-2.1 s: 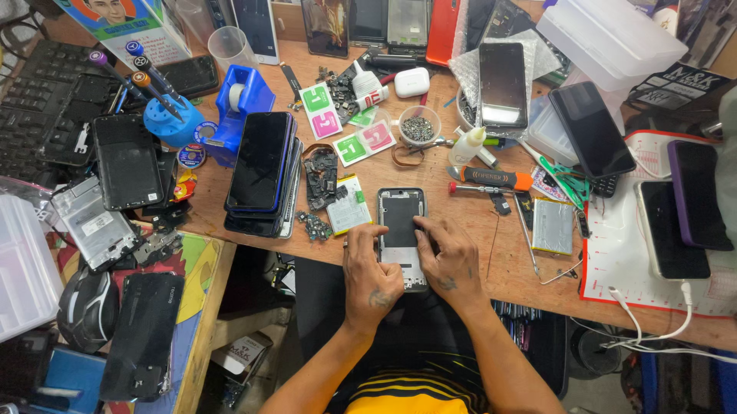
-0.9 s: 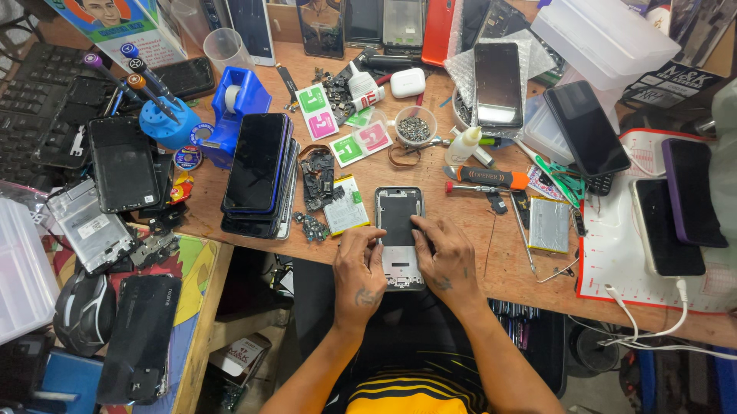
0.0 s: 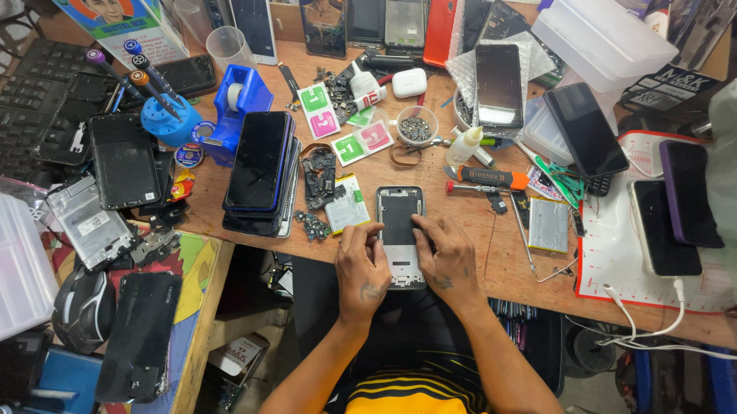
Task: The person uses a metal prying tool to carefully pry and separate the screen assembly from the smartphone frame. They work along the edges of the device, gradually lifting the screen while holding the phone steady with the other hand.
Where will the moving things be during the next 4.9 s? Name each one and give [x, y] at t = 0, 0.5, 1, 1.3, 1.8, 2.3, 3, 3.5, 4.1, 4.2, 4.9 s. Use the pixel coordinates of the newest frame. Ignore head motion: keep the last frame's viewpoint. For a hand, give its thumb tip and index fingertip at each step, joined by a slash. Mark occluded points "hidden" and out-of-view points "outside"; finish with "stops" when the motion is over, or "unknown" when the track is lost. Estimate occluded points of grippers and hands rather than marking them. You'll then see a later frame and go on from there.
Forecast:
opened smartphone frame: [401, 237] [400, 238] [399, 239] [400, 239] [397, 239] [396, 236] [388, 225] stops
thin metal prying tool: hidden hidden hidden hidden hidden [427, 222] [434, 247] [436, 285] [421, 259] stops
left hand: [379, 243]/[380, 227] [369, 232]/[369, 229] [381, 246]/[370, 251] [378, 244]/[368, 250] [371, 240]/[362, 247] [391, 254]/[377, 234] [390, 239]/[377, 214] [384, 238]/[364, 206] stops
right hand: [416, 232]/[415, 215] [415, 233]/[414, 216] [415, 235]/[414, 219] [415, 235]/[415, 220] [414, 235]/[413, 220] [419, 231]/[420, 215] [428, 281]/[427, 240] [432, 279]/[431, 271] [417, 262]/[417, 253] [415, 254]/[416, 245] [415, 254]/[416, 244]

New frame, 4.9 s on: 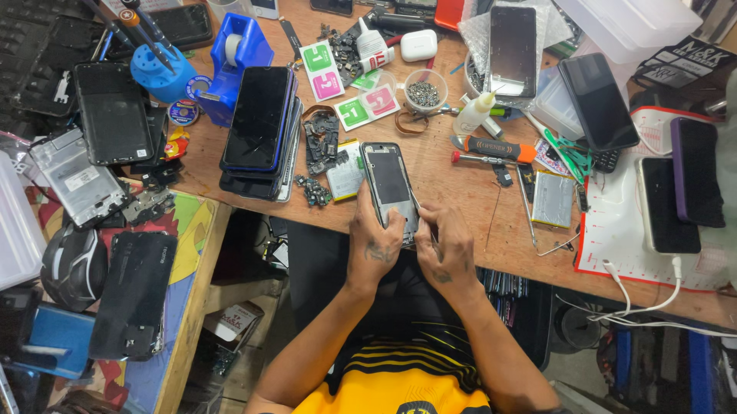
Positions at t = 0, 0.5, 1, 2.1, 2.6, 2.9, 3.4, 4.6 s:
thin metal prying tool: [427, 223] [444, 255] [440, 252] [444, 251] [432, 224] [444, 249] [442, 245] [434, 241]
left hand: [394, 209]/[372, 176] [393, 210]/[355, 157] [392, 211]/[354, 157] [390, 216]/[356, 167] [392, 213]/[356, 163] [391, 211]/[356, 160] [392, 206]/[351, 154] [387, 211]/[349, 162]
right hand: [423, 224]/[424, 213] [437, 248]/[436, 238] [433, 245]/[432, 235] [438, 240]/[435, 232] [427, 218]/[427, 208] [439, 242]/[435, 231] [437, 235]/[435, 227] [427, 237]/[428, 226]

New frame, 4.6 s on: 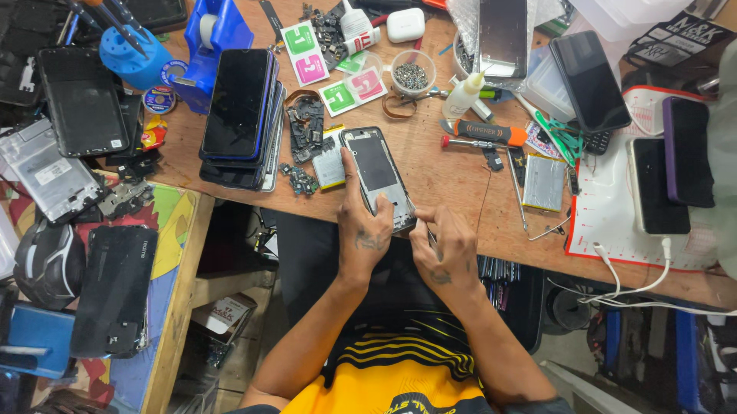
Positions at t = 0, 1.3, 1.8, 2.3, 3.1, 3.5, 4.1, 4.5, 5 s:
thin metal prying tool: [427, 230] [438, 196] [415, 155] [421, 168] [433, 226] stops
right hand: [420, 226]/[421, 215] [410, 210]/[424, 199] [396, 169]/[406, 165] [403, 181]/[408, 173] [432, 223]/[424, 205] [433, 224]/[423, 210] [434, 222]/[423, 208] [427, 216]/[418, 202] [427, 219]/[418, 204]

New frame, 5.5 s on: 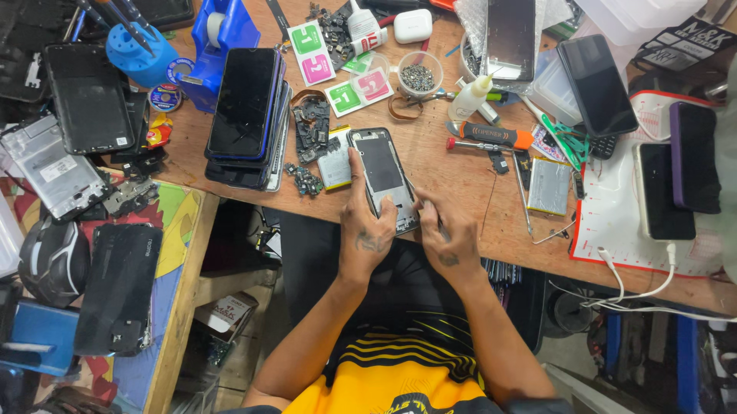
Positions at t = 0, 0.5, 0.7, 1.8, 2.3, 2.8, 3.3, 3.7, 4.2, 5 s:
thin metal prying tool: [430, 213] [426, 200] [421, 187] [426, 210] [422, 197] [414, 169] [413, 166] [423, 163] [437, 160] [445, 164]
left hand: [386, 198]/[346, 144] [386, 200]/[348, 149] [386, 200]/[348, 148] [385, 200]/[348, 149] [386, 200]/[349, 148] [387, 199]/[348, 145] [386, 201]/[350, 149] [380, 203]/[347, 150] [380, 203]/[353, 157] [378, 204]/[356, 159]
right hand: [427, 206]/[419, 191] [422, 193]/[414, 177] [418, 178]/[409, 164] [425, 204]/[416, 189] [422, 194]/[413, 179] [411, 162]/[403, 148] [409, 160]/[403, 147] [417, 153]/[405, 147] [436, 149]/[420, 146] [444, 154]/[429, 150]

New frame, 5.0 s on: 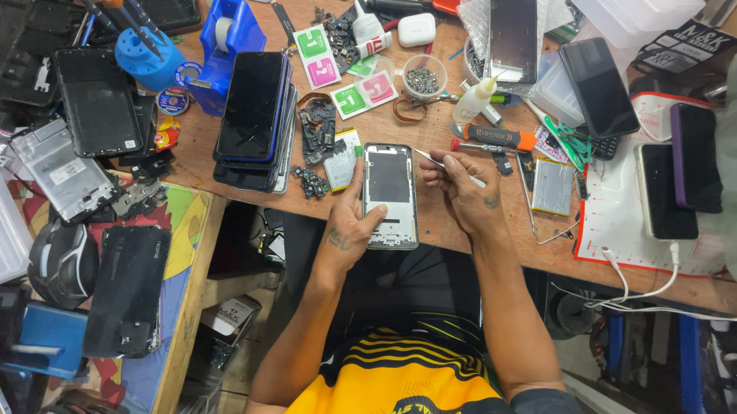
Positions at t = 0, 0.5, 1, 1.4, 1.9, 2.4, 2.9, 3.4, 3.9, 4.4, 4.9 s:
opened smartphone frame: [389, 197] [392, 204] [391, 222] [400, 226] [398, 227] [398, 234] [395, 208] [382, 206] [383, 211] [389, 217] [379, 209]
thin metal prying tool: [450, 168] [451, 171] [435, 179] [434, 180] [441, 184] [450, 182] [451, 199] [466, 201] [459, 237] [458, 237] [453, 234]
left hand: [384, 208]/[362, 163] [386, 215]/[369, 163] [382, 242]/[365, 178] [391, 248]/[375, 183] [390, 242]/[372, 181] [380, 247]/[381, 190] [443, 258]/[377, 171] [413, 221]/[404, 182] [410, 225]/[409, 189] [414, 223]/[409, 193] [410, 219]/[410, 197]
right hand: [450, 158]/[434, 154] [444, 169]/[436, 159] [420, 179]/[421, 171] [424, 184]/[424, 174] [427, 180]/[432, 173] [435, 186]/[436, 182] [440, 190]/[437, 186] [471, 198]/[463, 179] [461, 230]/[446, 214] [459, 231]/[443, 215] [454, 229]/[441, 213]

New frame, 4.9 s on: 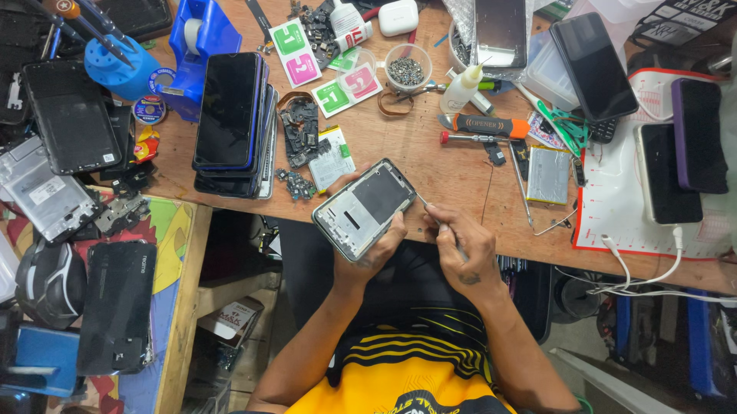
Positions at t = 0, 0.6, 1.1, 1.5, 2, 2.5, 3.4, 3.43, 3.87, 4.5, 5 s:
opened smartphone frame: [364, 209] [369, 204] [386, 210] [391, 202] stops
thin metal prying tool: [443, 229] [465, 199] [462, 198] [462, 194] [477, 202] [496, 234] [483, 229] [482, 229] [483, 228] [483, 228] [476, 231]
left hand: [397, 217]/[395, 194] [403, 216]/[376, 175] [412, 235]/[398, 193] [377, 206]/[365, 185] [390, 199]/[377, 181] [447, 247]/[446, 245] [436, 209]/[433, 180] stops
right hand: [445, 224]/[430, 208] [474, 195]/[454, 183] [447, 197]/[448, 191] [452, 194]/[455, 186] [490, 192]/[468, 197] [487, 227]/[461, 237] [466, 213]/[466, 201] [466, 213]/[466, 201] [468, 208]/[465, 199] [469, 209]/[466, 199] [460, 208]/[463, 195]

